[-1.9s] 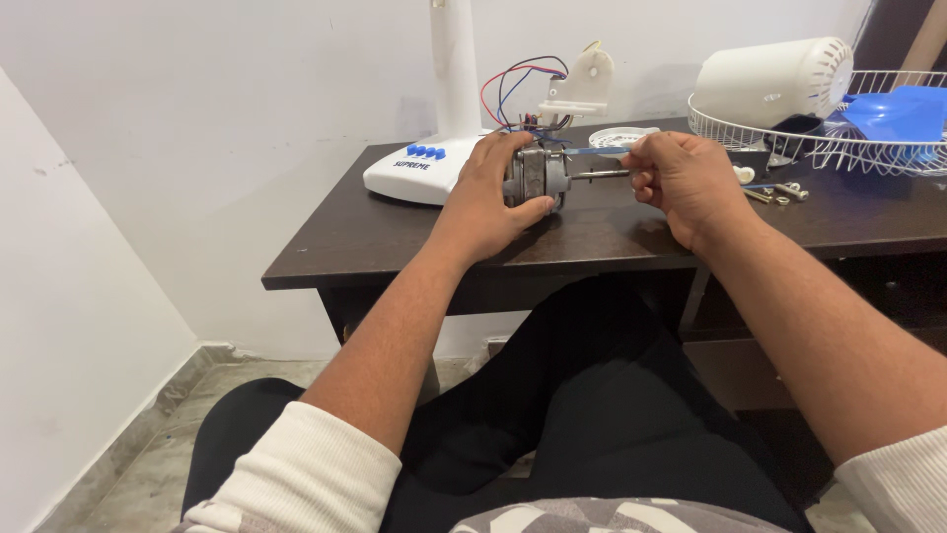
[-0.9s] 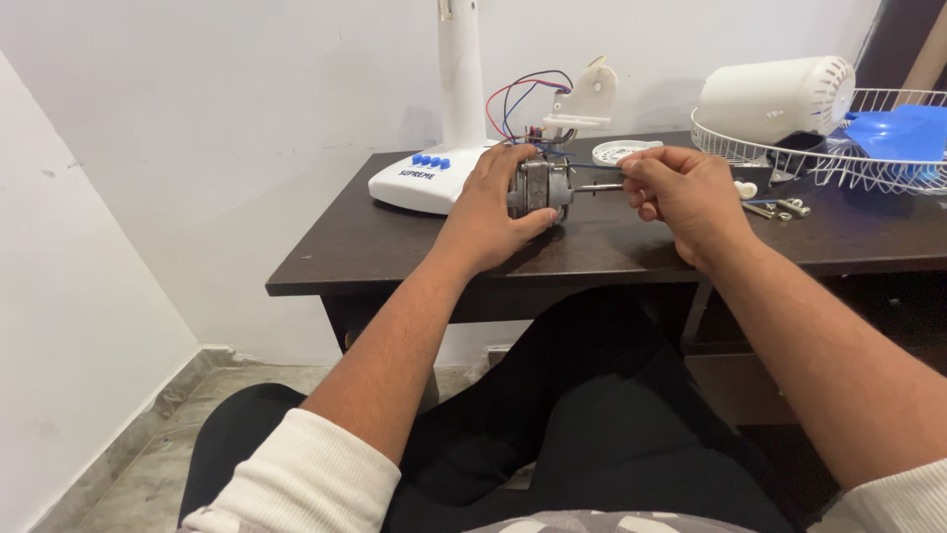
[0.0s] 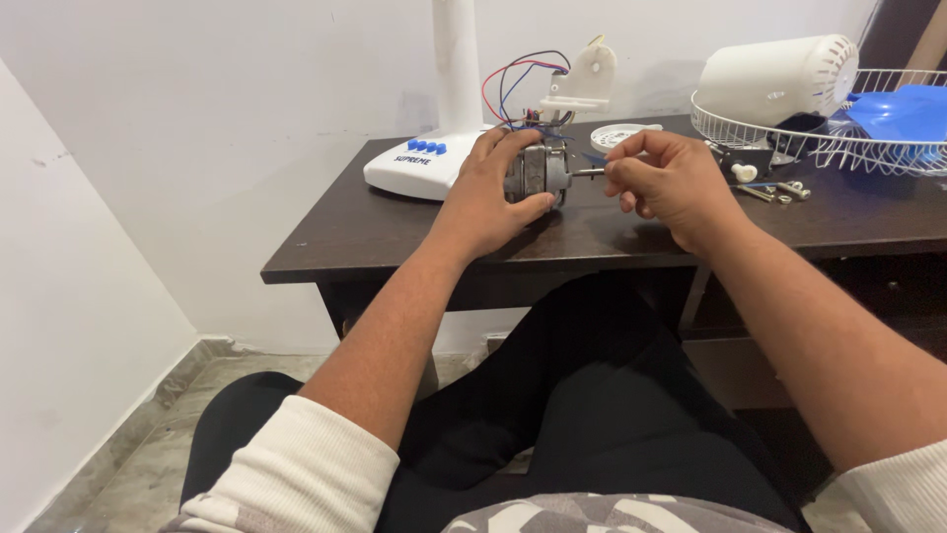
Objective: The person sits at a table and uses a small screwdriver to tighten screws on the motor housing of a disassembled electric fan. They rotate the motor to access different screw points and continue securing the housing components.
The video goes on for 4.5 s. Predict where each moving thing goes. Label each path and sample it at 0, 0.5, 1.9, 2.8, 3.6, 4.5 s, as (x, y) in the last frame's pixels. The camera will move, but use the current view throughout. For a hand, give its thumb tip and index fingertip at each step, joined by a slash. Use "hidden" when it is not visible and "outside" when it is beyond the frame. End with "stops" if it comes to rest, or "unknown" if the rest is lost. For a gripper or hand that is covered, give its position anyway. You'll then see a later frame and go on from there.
right hand: (610, 167)/(611, 165) (617, 148)/(600, 173) (622, 149)/(614, 152) (611, 158)/(608, 152) (608, 169)/(600, 159) (612, 163)/(599, 170)

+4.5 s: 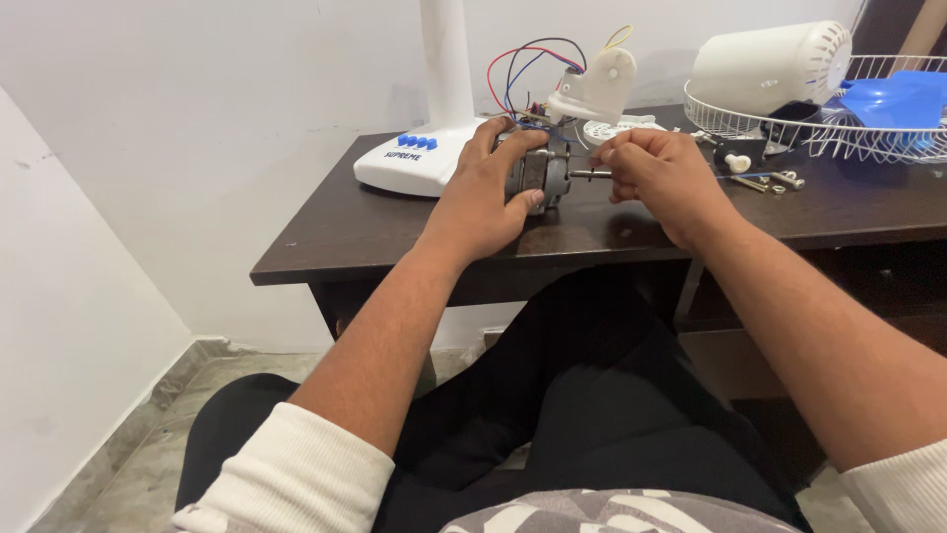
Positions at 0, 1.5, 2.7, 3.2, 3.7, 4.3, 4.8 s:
left hand: (540, 200)/(545, 139) (543, 197)/(543, 137) (550, 203)/(528, 125) (545, 203)/(525, 127) (546, 204)/(544, 132) stops

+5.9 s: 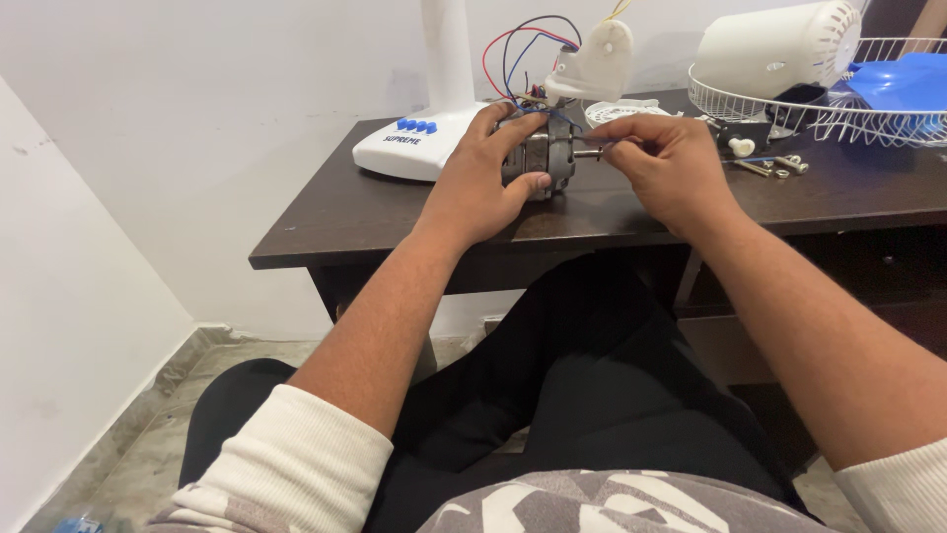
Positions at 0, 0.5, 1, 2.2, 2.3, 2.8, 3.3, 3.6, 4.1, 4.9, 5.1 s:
thin blue screwdriver blade: (601, 144) (595, 142) (599, 141) (596, 139) (594, 138) (592, 142) (585, 180) (592, 200) (599, 204) stops
left hand: (548, 183)/(543, 116) (550, 184)/(543, 118) (549, 184)/(542, 118) (548, 183)/(543, 115) (547, 184)/(540, 118) (548, 184)/(543, 118) (549, 181)/(542, 116) (551, 181)/(540, 115) (549, 184)/(535, 111) (549, 179)/(512, 101) (547, 181)/(512, 103)
right hand: (610, 149)/(591, 142) (601, 144)/(595, 148) (610, 127)/(591, 157) (610, 141)/(597, 147) (608, 143)/(598, 142) (607, 142)/(596, 146) (604, 167)/(609, 167) (601, 170)/(604, 161) (585, 124)/(584, 145) (573, 128)/(582, 131) (574, 133)/(581, 132)

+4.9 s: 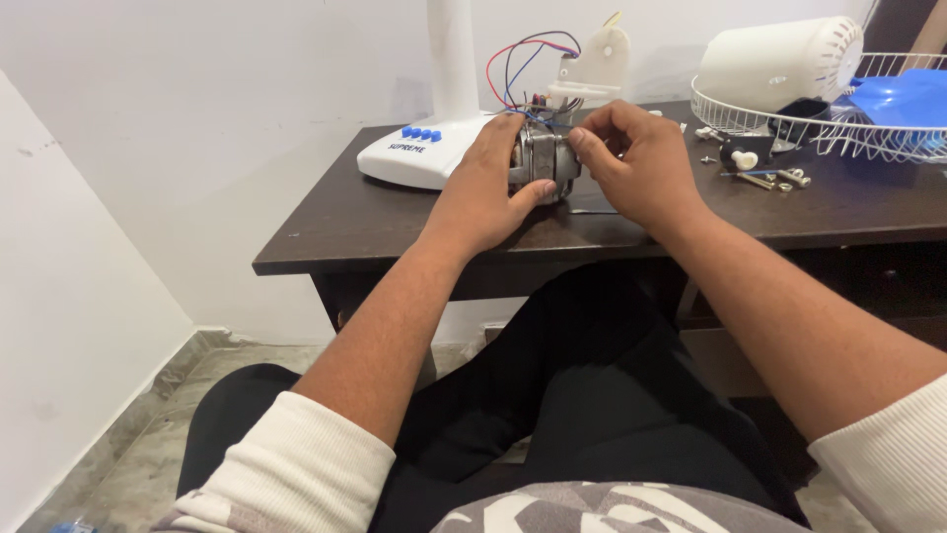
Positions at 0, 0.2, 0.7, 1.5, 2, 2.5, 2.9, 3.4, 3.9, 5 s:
right hand: (574, 139)/(583, 142) (576, 144)/(583, 143) (577, 145)/(581, 141) (577, 138)/(583, 143) (577, 148)/(587, 142) (577, 146)/(586, 151) (579, 139)/(587, 155) (570, 137)/(583, 169) stops

